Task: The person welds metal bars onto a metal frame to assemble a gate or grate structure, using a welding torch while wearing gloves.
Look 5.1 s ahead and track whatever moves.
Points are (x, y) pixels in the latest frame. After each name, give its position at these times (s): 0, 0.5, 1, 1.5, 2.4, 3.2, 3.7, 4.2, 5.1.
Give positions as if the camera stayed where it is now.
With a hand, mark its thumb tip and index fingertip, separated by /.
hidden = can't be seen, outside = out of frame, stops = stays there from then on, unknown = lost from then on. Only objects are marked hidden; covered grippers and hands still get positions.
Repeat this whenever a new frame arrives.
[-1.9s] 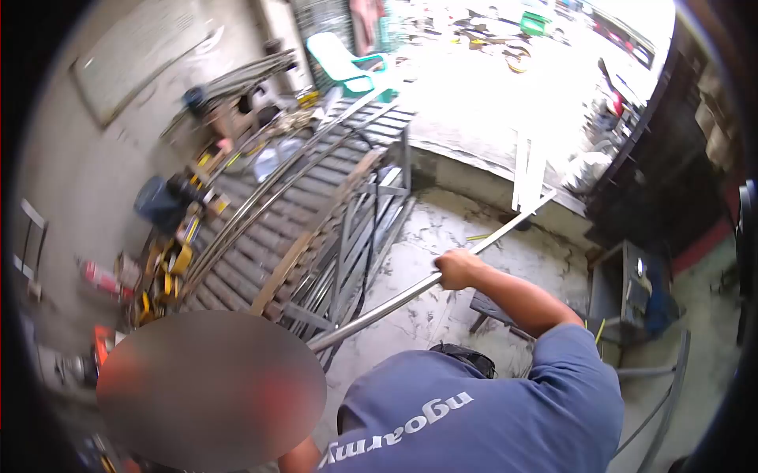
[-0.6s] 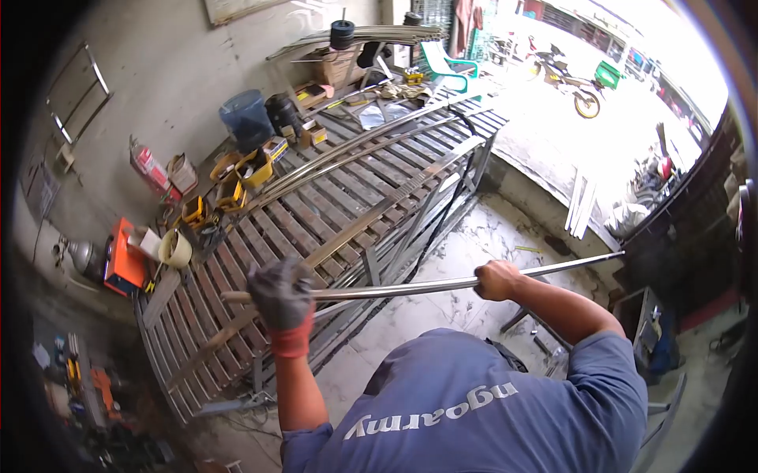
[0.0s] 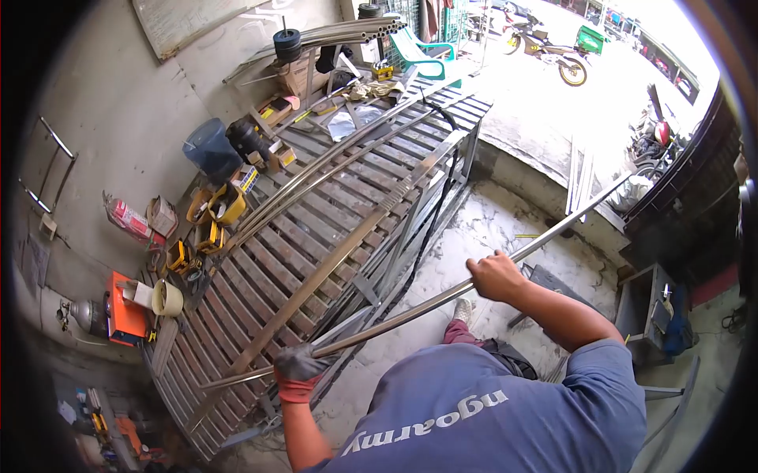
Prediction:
long stainless steel tube: (420, 309) (458, 241) (440, 164) (382, 120) (386, 121) (390, 116) (398, 134) (399, 130) (383, 194)
black TIG welding torch: (436, 108) (436, 108) (436, 108) (436, 108) (435, 110) (474, 110) (466, 117) (461, 108) (459, 103)
left hand: (337, 354)/(314, 353) (417, 288)/(404, 293) (442, 173)/(421, 179) (365, 131)/(352, 139) (359, 121)/(351, 124) (367, 125)/(358, 123) (381, 149)/(369, 149) (375, 123)/(366, 143) (344, 206)/(341, 219)
right hand: (477, 277)/(477, 272) (510, 198)/(516, 197) (484, 137)/(480, 123) (458, 117)/(460, 103) (443, 121)/(446, 118) (477, 115)/(482, 119) (471, 123)/(480, 119) (469, 113)/(469, 112) (459, 87)/(455, 97)

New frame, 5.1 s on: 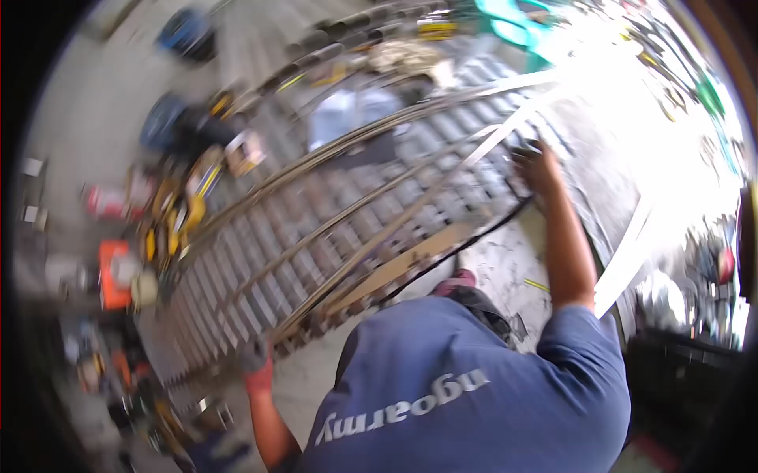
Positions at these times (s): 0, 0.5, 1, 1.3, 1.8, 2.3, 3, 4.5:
long stainless steel tube: (349, 266) (290, 326) (264, 316) (284, 303) (296, 294) (309, 285) (301, 290) (301, 290)
left hand: (266, 336)/(266, 342) (246, 350)/(247, 344) (222, 339)/(223, 339) (226, 338)/(220, 328) (295, 310)/(279, 291) (397, 243)/(379, 217) (381, 195)/(363, 207) (384, 186)/(363, 198)
right hand: (538, 134)/(524, 141) (520, 175)/(509, 181) (453, 197)/(451, 200) (441, 198)/(444, 201) (442, 210)/(454, 215) (454, 101)/(457, 96) (384, 59)/(381, 54) (375, 23)/(374, 27)

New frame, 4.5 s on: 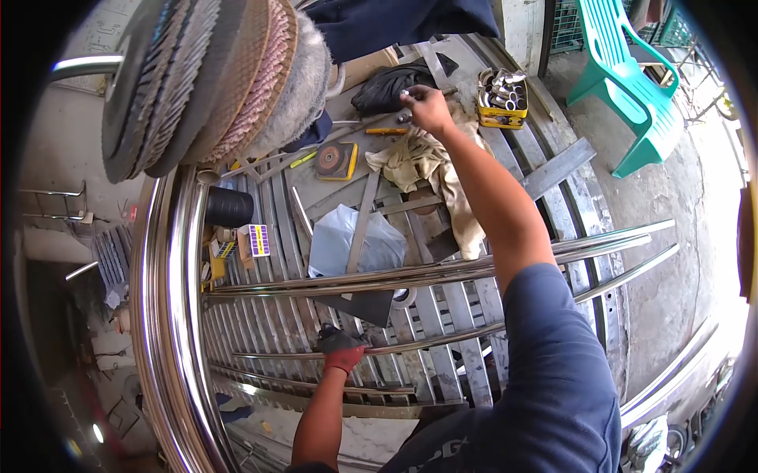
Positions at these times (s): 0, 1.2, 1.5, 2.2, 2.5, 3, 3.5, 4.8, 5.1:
long stainless steel tube: (284, 382) (284, 382) (284, 382) (284, 382) (284, 382) (284, 382) (284, 382) (308, 373) (317, 373)
small round metal end cap: (405, 96) (383, 455) (325, 464) (348, 466) (359, 466) (378, 466) (387, 464) (435, 439) (439, 436)
left hand: (369, 339)/(348, 342) (338, 463)/(345, 459) (323, 462)/(330, 458) (305, 467)/(297, 442) (322, 462)/(318, 448) (376, 471)/(374, 467) outside/(383, 460) (412, 396)/(410, 383) (409, 404)/(410, 393)
right hand: (400, 95)/(403, 98) (381, 457)/(385, 459) (319, 470)/(328, 460) unknown

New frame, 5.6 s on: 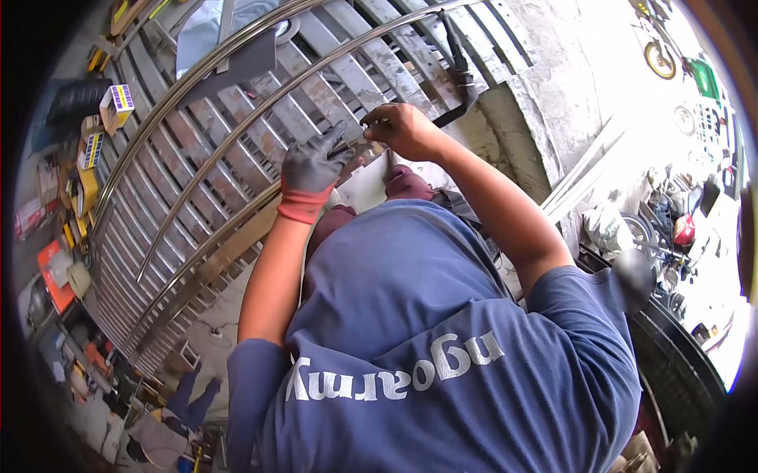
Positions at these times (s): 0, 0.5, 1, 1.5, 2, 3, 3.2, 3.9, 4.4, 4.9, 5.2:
black TIG welding torch: (456, 53) (456, 53) (456, 53) (456, 53) (456, 53) (492, 51) (480, 64) (424, 125) (390, 103) (404, 118) (422, 125)
small round metal end cap: (365, 127) (345, 138) (347, 139) hidden hidden (351, 146) (350, 144) (350, 144) (359, 153) stops
small round metal end cap: hidden hidden (361, 102) (242, 59) (232, 65) hidden hidden hidden hidden hidden hidden
left hand: (350, 152)/(343, 125) (352, 150)/(340, 120) (348, 145)/(342, 120) (333, 149)/(332, 123) (344, 148)/(336, 125) (350, 152)/(348, 131) (348, 149)/(346, 130) (351, 150)/(345, 136) (355, 164)/(349, 145) stops
right hand: (367, 135)/(368, 124) (347, 142)/(348, 132) (356, 108)/(360, 97) (240, 64)/(240, 55) (254, 53)/(247, 40) (478, 82)/(488, 77) (477, 100)/(490, 80) (446, 148)/(438, 105) (397, 133)/(404, 86) (425, 137)/(421, 94) (447, 147)/(438, 108)

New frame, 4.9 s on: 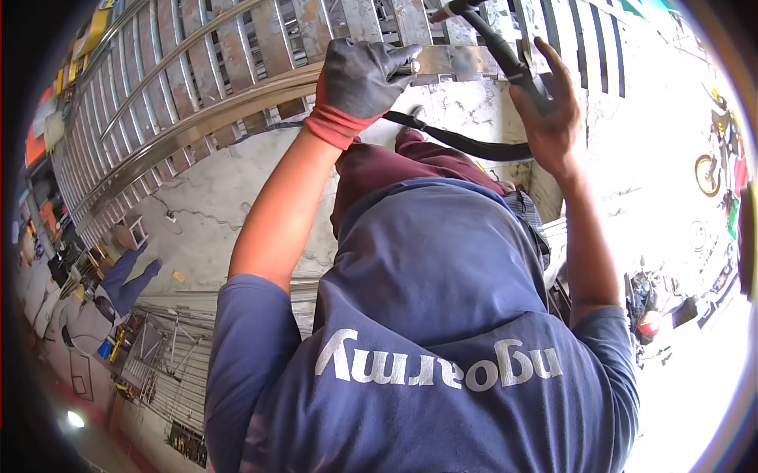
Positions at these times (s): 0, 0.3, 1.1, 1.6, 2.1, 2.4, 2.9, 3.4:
black TIG welding torch: (503, 54) (525, 72) (513, 97) (492, 97) (483, 96) (482, 96) (481, 99) (535, 98)
left hand: (413, 72)/(421, 48) (415, 71)/(423, 48) (408, 70)/(415, 53) (408, 71)/(406, 53) (409, 67)/(412, 49) (408, 67)/(411, 51) (411, 65)/(413, 49) (402, 72)/(418, 40)
right hand: (514, 89)/(537, 43) (536, 113)/(553, 67) (529, 132)/(539, 84) (509, 124)/(512, 77) (502, 119)/(504, 73) (502, 119)/(501, 73) (500, 124)/(496, 78) (545, 129)/(579, 82)

